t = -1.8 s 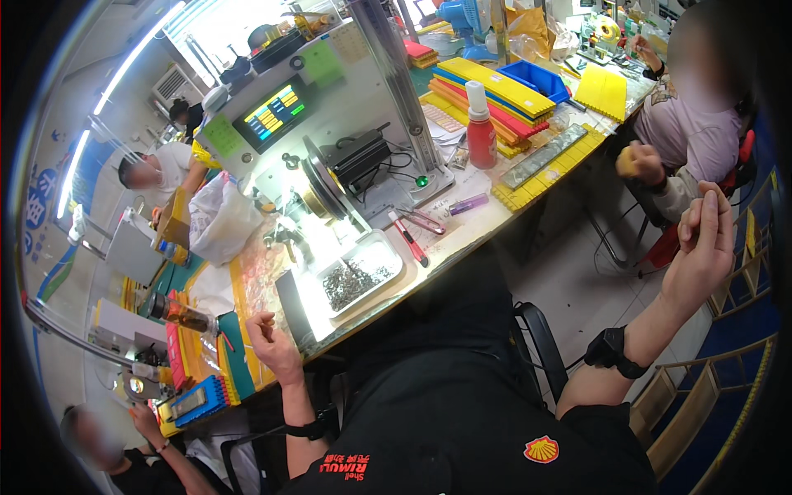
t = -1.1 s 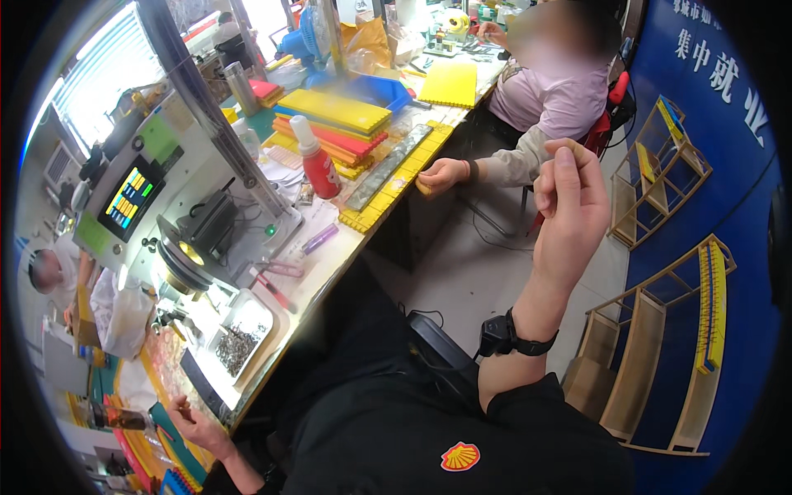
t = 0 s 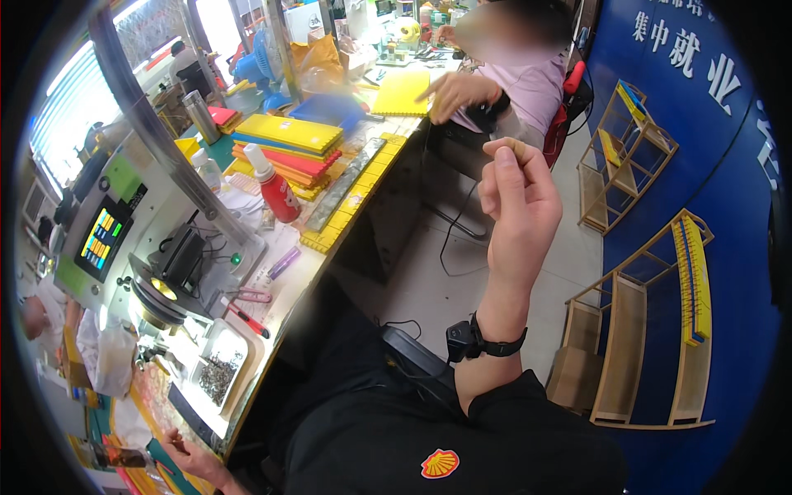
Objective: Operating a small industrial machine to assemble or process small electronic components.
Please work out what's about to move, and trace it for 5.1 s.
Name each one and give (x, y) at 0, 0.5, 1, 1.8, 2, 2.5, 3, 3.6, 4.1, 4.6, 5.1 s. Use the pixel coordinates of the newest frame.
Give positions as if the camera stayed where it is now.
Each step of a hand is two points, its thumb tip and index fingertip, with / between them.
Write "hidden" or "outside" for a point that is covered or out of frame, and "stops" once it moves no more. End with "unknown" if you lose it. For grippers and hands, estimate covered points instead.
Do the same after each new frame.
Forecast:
left hand: (185, 444)/(172, 430) (185, 445)/(173, 431) (186, 444)/(172, 429) (208, 444)/(196, 430) (213, 437)/(203, 424) (201, 436)/(194, 424) (198, 439)/(190, 429) (205, 443)/(194, 430) (257, 396)/(253, 380) (266, 377)/(262, 372) (245, 368)/(241, 366)
right hand: (506, 151)/(490, 148) (507, 152)/(491, 149) (469, 123)/(458, 127) (482, 59)/(479, 65) (502, 53)/(497, 58) (461, 69)/(459, 77) (409, 90)/(416, 83) (448, 83)/(449, 76) (272, 365)/(263, 345) (277, 365)/(273, 344) (388, 191)/(392, 186)

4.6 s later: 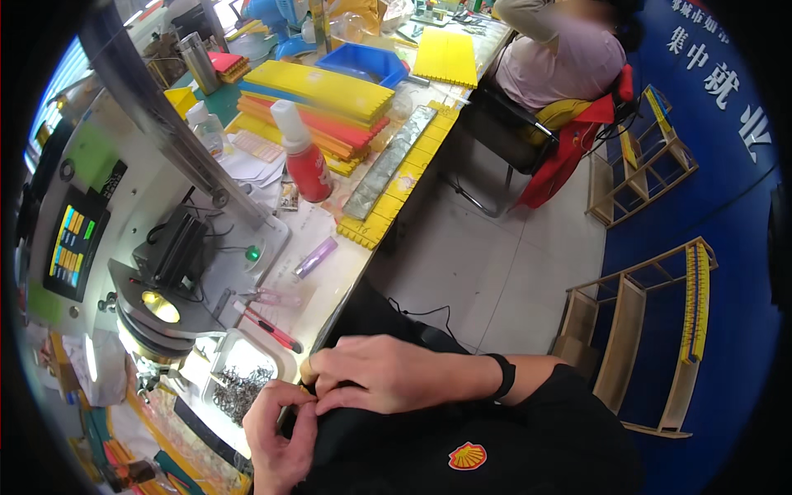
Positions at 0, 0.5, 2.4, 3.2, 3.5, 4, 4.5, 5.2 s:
left hand: (305, 408)/(301, 405) (277, 401)/(272, 399) (159, 402)/(159, 400) (154, 409)/(149, 406) (152, 411)/(148, 408) (151, 407)/(151, 409) (150, 407)/(153, 408) (148, 407)/(143, 403)
right hand: (327, 403)/(320, 380) (429, 171)/(432, 165) (160, 394)/(148, 388) (146, 411)/(166, 418) (149, 416)/(169, 422) (165, 409)/(164, 392) (158, 405)/(160, 398) (145, 414)/(164, 417)

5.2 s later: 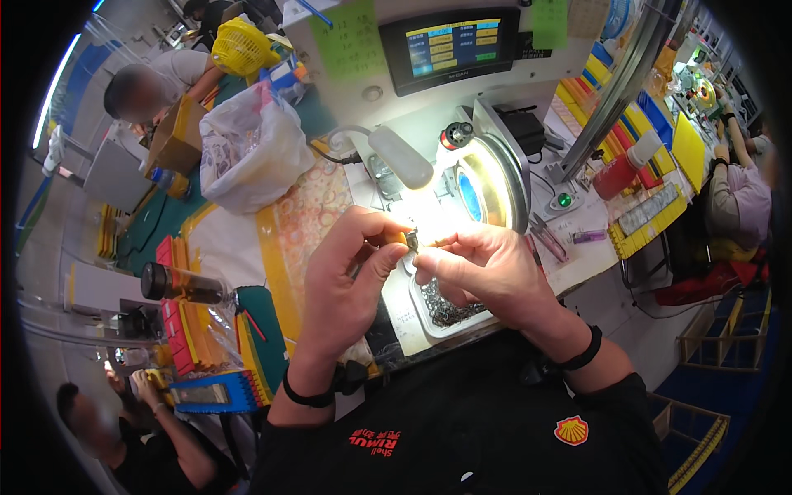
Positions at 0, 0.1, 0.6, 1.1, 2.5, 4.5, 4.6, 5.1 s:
small metal hook with thin line: (413, 247) (413, 246) (414, 254) (414, 249) (416, 252) (410, 259) stops
left hand: (403, 250)/(403, 242) (400, 247)/(399, 239) (402, 251)/(403, 249) (403, 247)/(402, 245) (402, 250)/(400, 250) (401, 261)/(398, 256) (395, 260)/(392, 256) (401, 261)/(402, 258)
right hand: (421, 258)/(421, 272) (423, 256)/(422, 269) (429, 257)/(422, 269) (428, 257)/(421, 271) (430, 263)/(425, 276) (428, 261)/(419, 275) (432, 257)/(427, 254) (424, 274)/(424, 272)

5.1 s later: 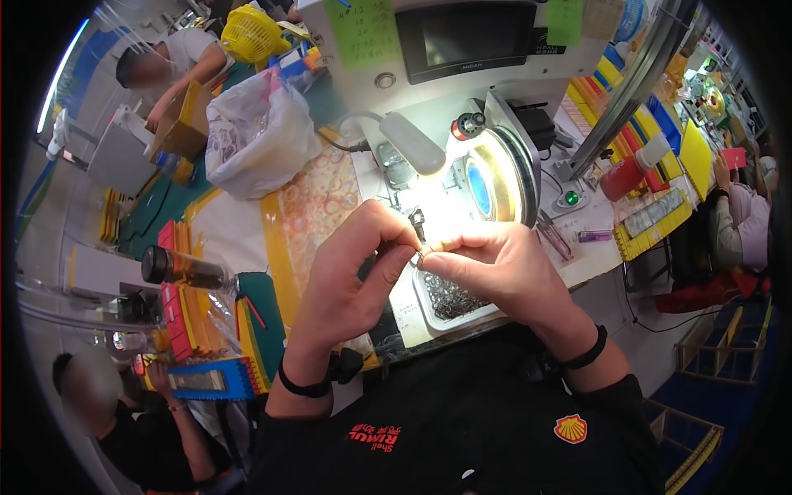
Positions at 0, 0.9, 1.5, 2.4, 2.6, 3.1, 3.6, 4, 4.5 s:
small metal hook with thin line: (418, 254) (416, 247) (414, 254) (417, 241) (415, 239) (416, 244) (417, 233) stops
left hand: (407, 250)/(409, 247) (403, 243)/(403, 240) (406, 250)/(404, 246) (405, 241)/(400, 236) (403, 239)/(399, 234) (403, 242)/(401, 235) (407, 241)/(403, 236) (401, 234)/(399, 226) (409, 238)/(409, 228)
right hand: (430, 265)/(429, 263) (429, 257)/(430, 243) (429, 265)/(425, 260) (431, 249)/(423, 248) (433, 249)/(432, 231) (426, 257)/(424, 250) (431, 248)/(440, 237) (437, 239)/(435, 225) (422, 249)/(418, 245)

